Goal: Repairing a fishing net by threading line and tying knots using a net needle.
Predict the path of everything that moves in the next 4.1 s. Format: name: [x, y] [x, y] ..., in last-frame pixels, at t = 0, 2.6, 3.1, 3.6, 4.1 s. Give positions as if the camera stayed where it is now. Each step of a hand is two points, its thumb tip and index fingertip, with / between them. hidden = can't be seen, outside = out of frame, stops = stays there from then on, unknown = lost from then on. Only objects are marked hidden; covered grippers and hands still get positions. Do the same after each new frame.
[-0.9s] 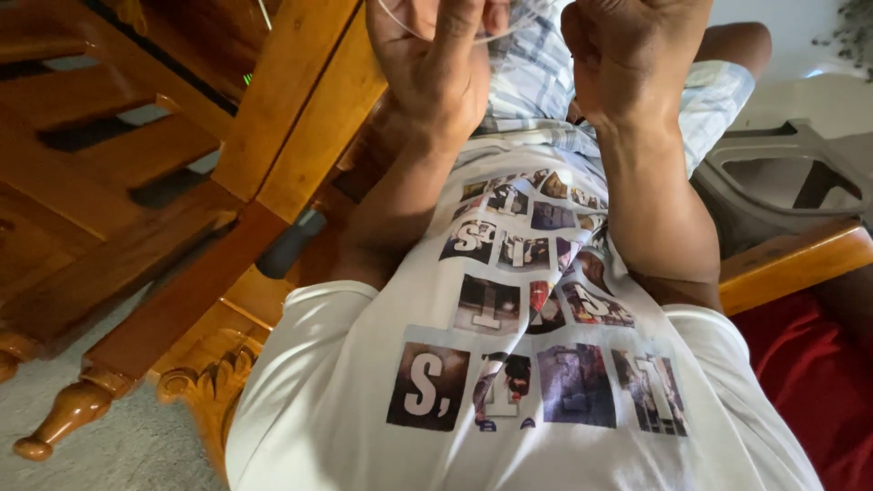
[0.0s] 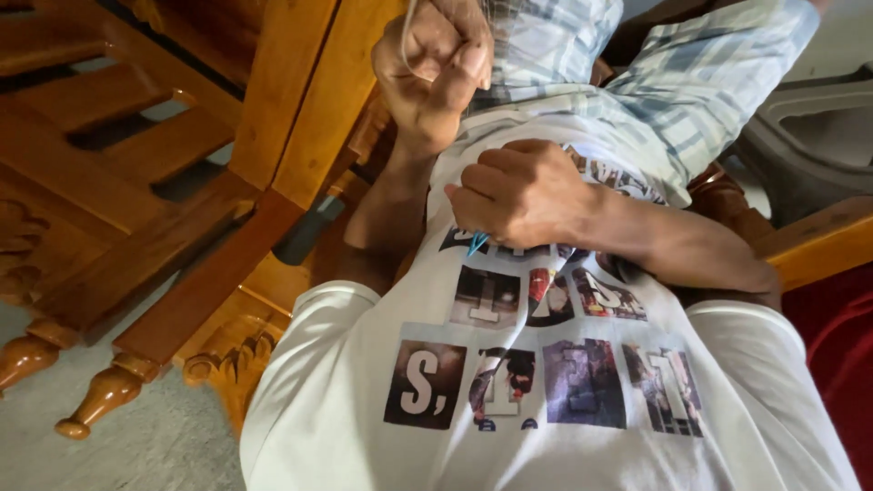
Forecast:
blue net needle: [479, 241] hidden [506, 97] [516, 43] outside
clear fishing net with white cord: [423, 41] [455, 24] [436, 46] [430, 17] outside
left hand: [482, 49]/[451, 74] [489, 49]/[513, 83] [466, 62]/[470, 96] [461, 21]/[482, 53] outside/[469, 4]
right hand: [456, 181]/[484, 205] [463, 274]/[443, 299] [519, 98]/[521, 87] [548, 42]/[542, 31] outside

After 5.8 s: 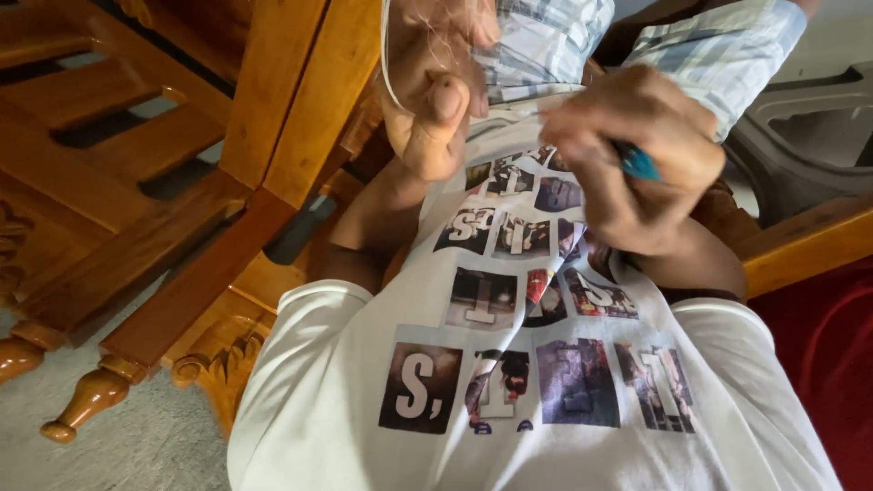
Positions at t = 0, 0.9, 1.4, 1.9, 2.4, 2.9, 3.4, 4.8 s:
blue net needle: [636, 162] [555, 170] [627, 48] [683, 12] outside [754, 65] [779, 31] [606, 104]
clear fishing net with white cord: [416, 55] [428, 38] [420, 18] [454, 26] [407, 38] [383, 35] [424, 46] [438, 65]
blue-handled scissors: hidden hidden hidden hidden [616, 1] [644, 139] hidden [495, 39]
left hand: [452, 88]/[471, 106] [482, 28]/[445, 58] [445, 21]/[432, 40] [426, 25]/[440, 30] [451, 46]/[424, 28] [477, 23]/[431, 15] [514, 60]/[483, 45] [498, 85]/[479, 73]
right hand: [577, 161]/[560, 134] [488, 117]/[484, 116] [579, 22]/[573, 16] outside outside [716, 46]/[719, 34] [609, 33]/[629, 21] [501, 23]/outside

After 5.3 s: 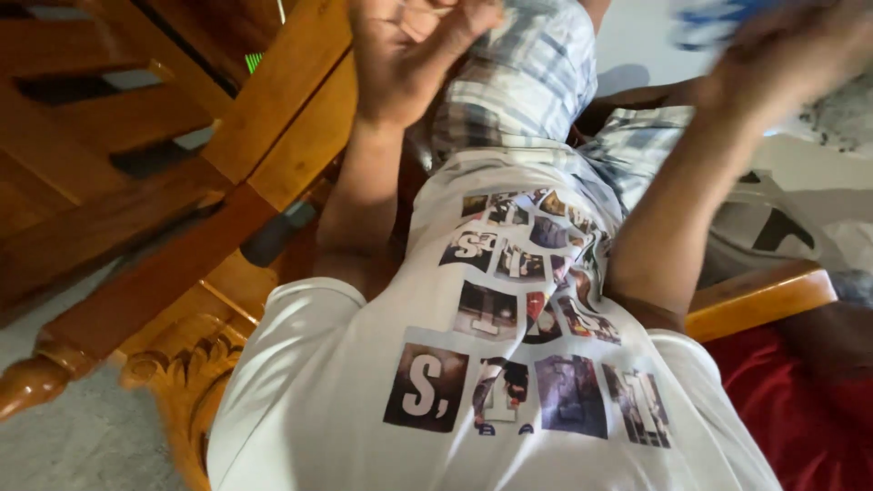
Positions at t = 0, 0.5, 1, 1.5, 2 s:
blue net needle: [647, 118] [676, 80] [708, 39] [812, 134] outside
clear fishing net with white cord: [436, 14] outside [555, 25] [688, 93] outside
blue-handled scissors: [723, 16] outside outside outside outside
left hand: [492, 14]/outside outside outside/[539, 12] outside outside
right hand: [835, 7]/[801, 43] outside [665, 29]/outside [772, 92]/[771, 74] outside

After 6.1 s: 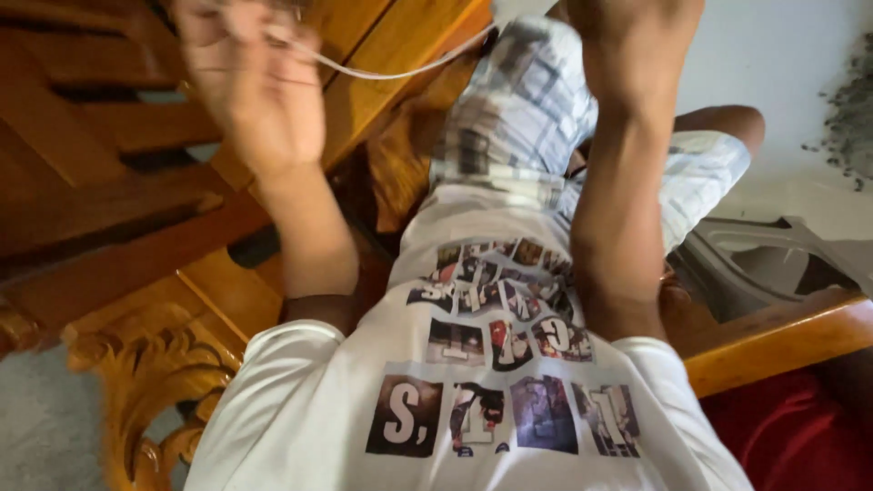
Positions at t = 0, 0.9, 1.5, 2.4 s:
blue net needle: hidden [703, 72] [709, 91] [708, 96]
clear fishing net with white cord: [382, 74] [591, 50] [609, 66] [597, 70]
left hand: [262, 30]/outside [550, 29]/[559, 19] [595, 66]/[600, 52] [545, 65]/outside

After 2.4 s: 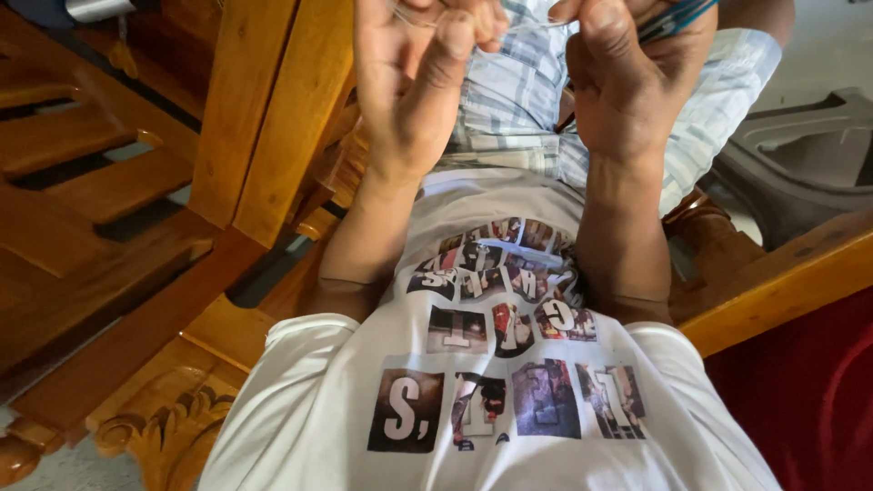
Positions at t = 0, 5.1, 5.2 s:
blue net needle: [671, 19] hidden [597, 57]
clear fishing net with white cord: [525, 23] [458, 74] [458, 72]
left hand: [459, 36]/outside [423, 77]/[418, 52] [419, 75]/[417, 43]

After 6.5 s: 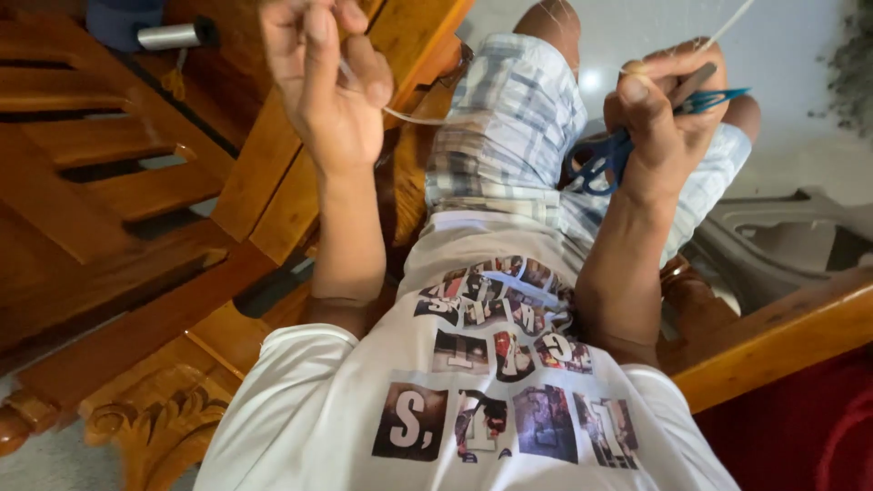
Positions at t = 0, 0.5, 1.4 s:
blue net needle: [703, 101] [650, 53] hidden
clear fishing net with white cord: [477, 116] [454, 96] [385, 36]
blue-handled scissors: [614, 150] [573, 116] [445, 27]
left hand: [317, 24]/[326, 14] [302, 17]/outside unknown
right hand: [633, 76]/[648, 78] [579, 35]/[594, 36] outside

